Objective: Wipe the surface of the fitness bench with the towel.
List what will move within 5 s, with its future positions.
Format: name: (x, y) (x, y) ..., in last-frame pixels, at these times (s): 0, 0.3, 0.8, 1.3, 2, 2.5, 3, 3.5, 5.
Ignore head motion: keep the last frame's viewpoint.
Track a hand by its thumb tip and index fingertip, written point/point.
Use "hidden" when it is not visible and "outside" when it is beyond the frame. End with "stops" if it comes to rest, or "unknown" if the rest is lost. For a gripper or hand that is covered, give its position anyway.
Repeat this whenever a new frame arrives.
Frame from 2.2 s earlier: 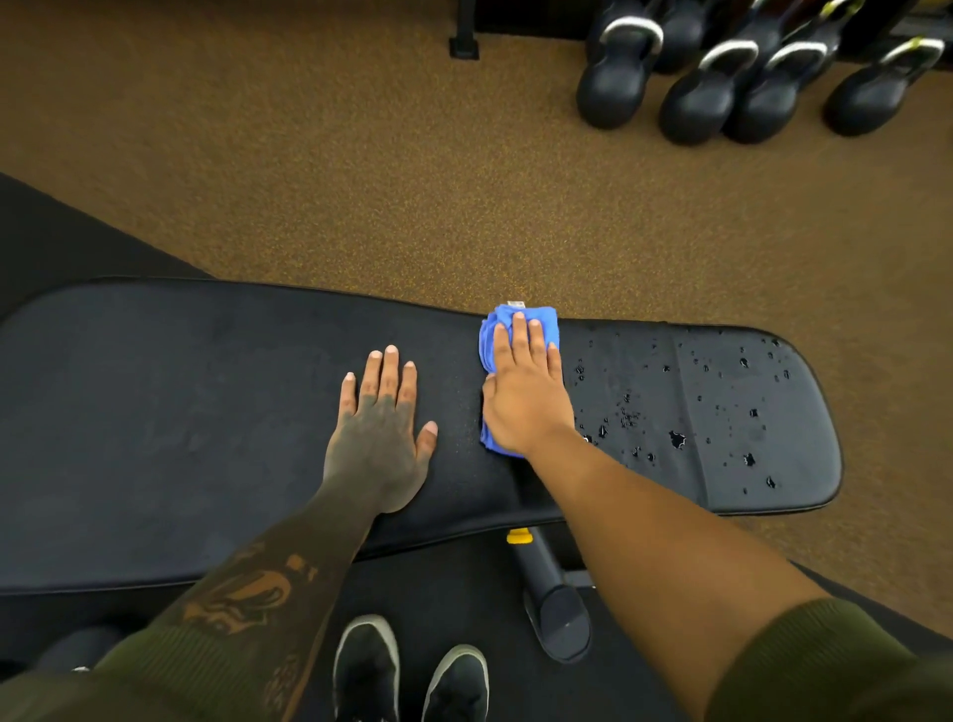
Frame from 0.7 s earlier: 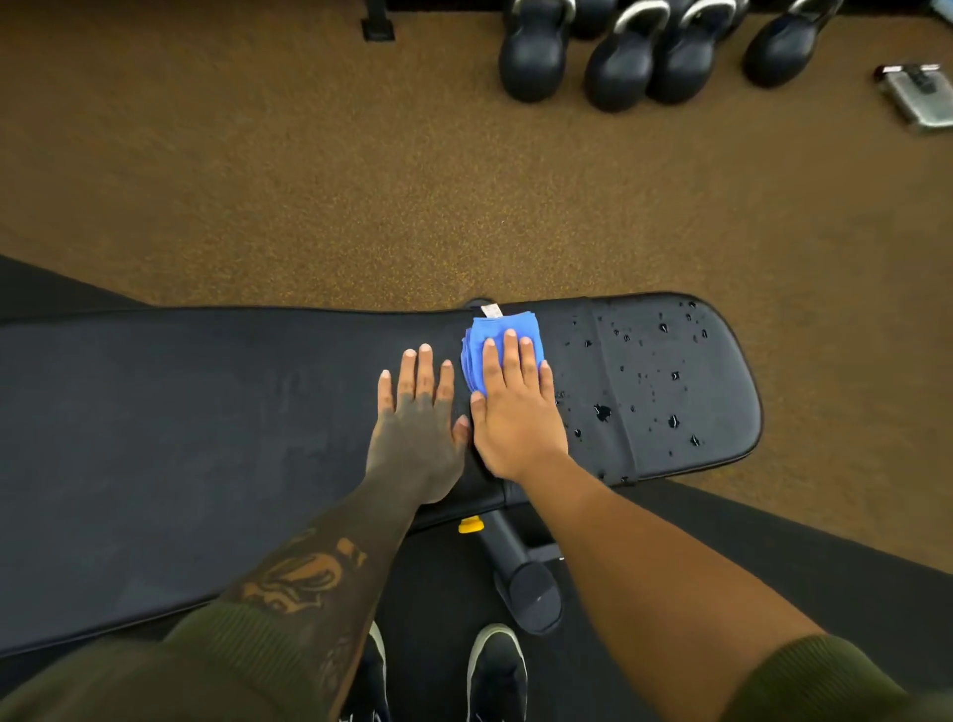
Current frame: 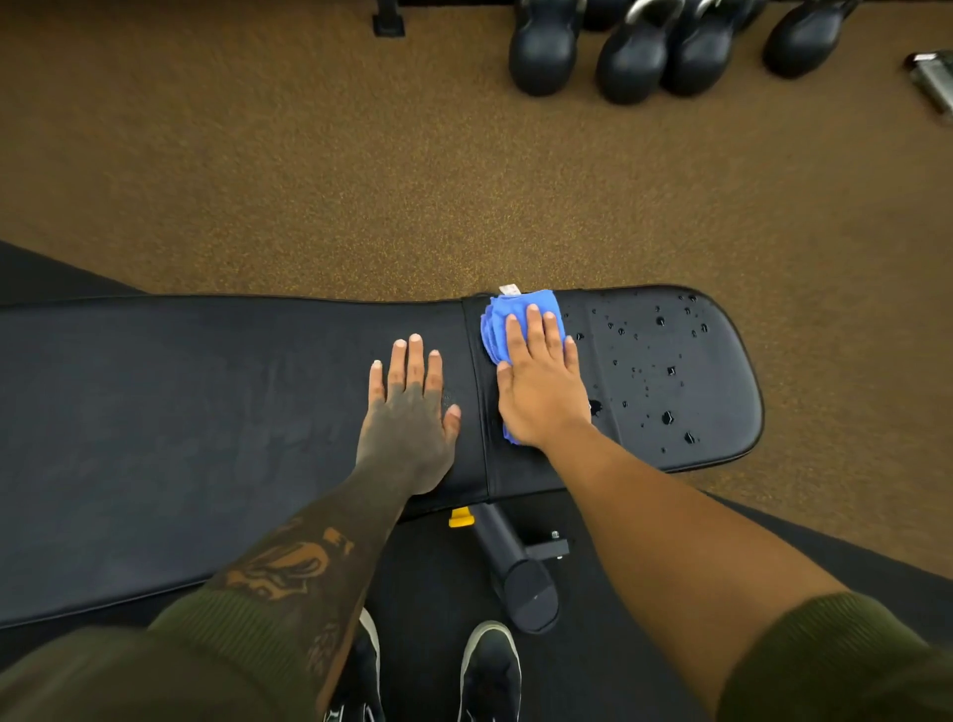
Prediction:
blue microfiber towel: (529, 363) (515, 379) (522, 388) (535, 396) (560, 409) (550, 350) (569, 337) (575, 353) (628, 359)
left hand: (455, 402)/(431, 347) (469, 403)/(439, 348) (468, 402)/(440, 347) (492, 405)/(468, 352) (501, 404)/(474, 349) (512, 393)/(483, 342) (512, 395)/(484, 341) (523, 381)/(502, 329) (595, 381)/(569, 331)
right hand: (507, 361)/(516, 315) (493, 391)/(502, 340) (499, 399)/(509, 346) (510, 399)/(525, 349) (539, 416)/(547, 362) (525, 349)/(534, 302) (540, 330)/(552, 286) (542, 352)/(551, 305) (608, 343)/(630, 303)

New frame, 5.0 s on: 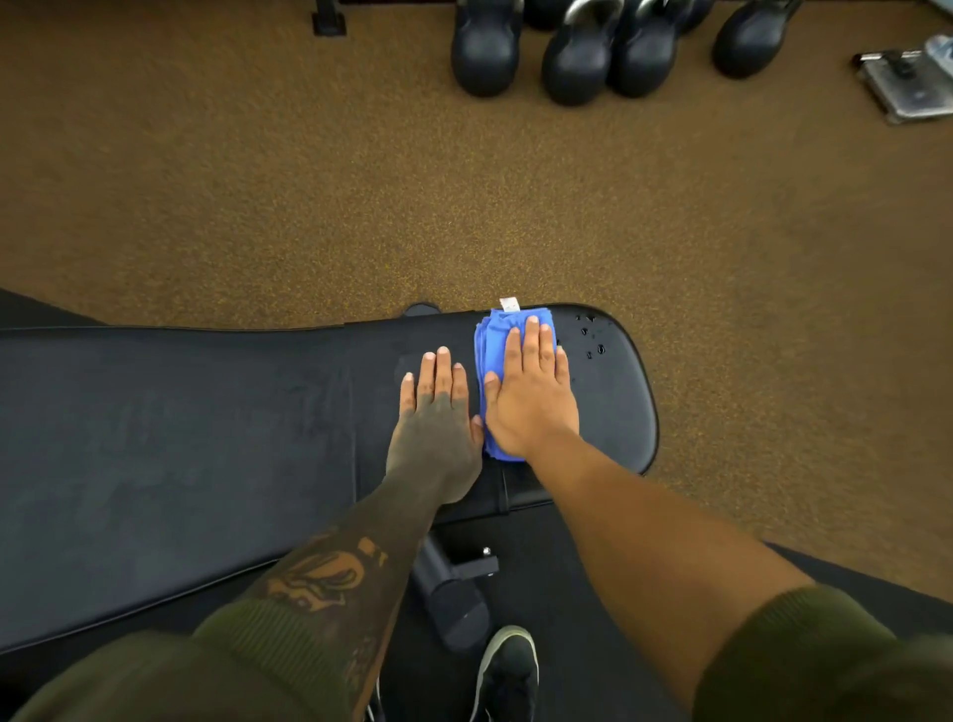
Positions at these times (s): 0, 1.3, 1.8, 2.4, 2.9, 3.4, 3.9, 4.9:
blue microfiber towel: (517, 384) (547, 377) (573, 400) (578, 388) (591, 376) (592, 353) (606, 373) (599, 432)
left hand: (475, 410)/(451, 358) (481, 408)/(459, 355) (500, 417)/(471, 363) (517, 403)/(493, 350) (536, 409)/(517, 351) (542, 404)/(523, 349) (535, 403)/(512, 347) (533, 414)/(499, 357)
right hand: (494, 369)/(521, 325) (520, 363)/(532, 317) (550, 384)/(561, 339) (552, 371)/(566, 327) (565, 360)/(576, 317) (578, 333)/(586, 295) (590, 357)/(601, 316) (586, 421)/(583, 374)

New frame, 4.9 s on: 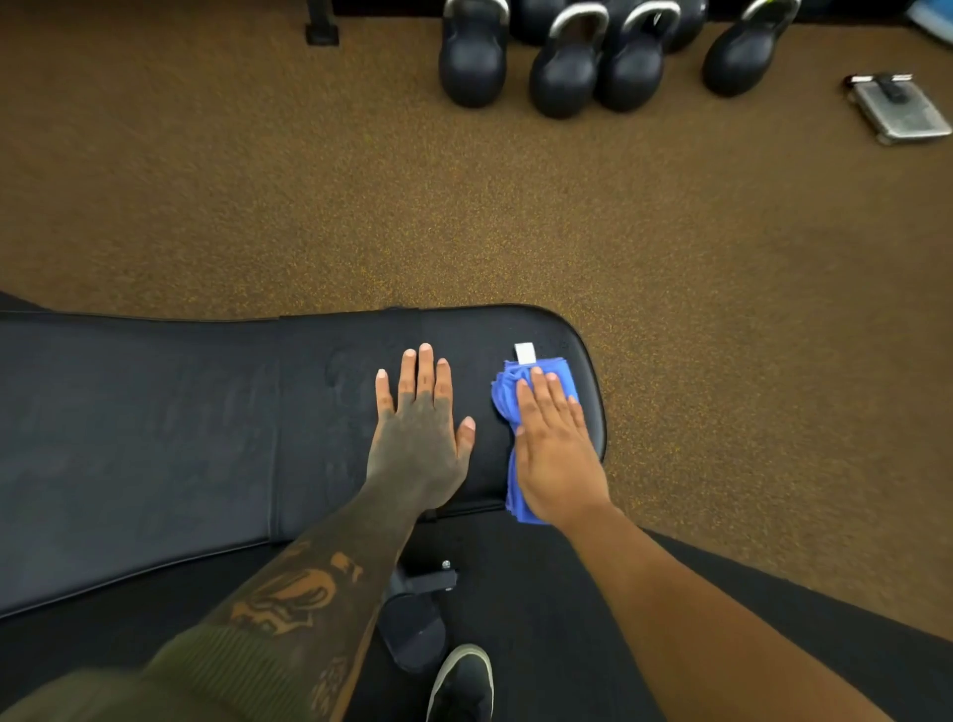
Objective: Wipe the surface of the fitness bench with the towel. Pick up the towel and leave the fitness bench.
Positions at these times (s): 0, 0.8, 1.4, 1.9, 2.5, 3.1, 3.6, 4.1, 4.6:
blue microfiber towel: (538, 436) (550, 411) (428, 424) (303, 382) outside outside outside outside outside
left hand: (468, 415)/(437, 355) (464, 413)/(435, 359) (426, 325)/(438, 347) (272, 344)/(270, 333) outside outside outside outside outside
right hand: (523, 424)/(526, 375) (537, 395)/(537, 349) (415, 409)/(407, 347) (313, 368)/(344, 402) outside outside outside outside outside

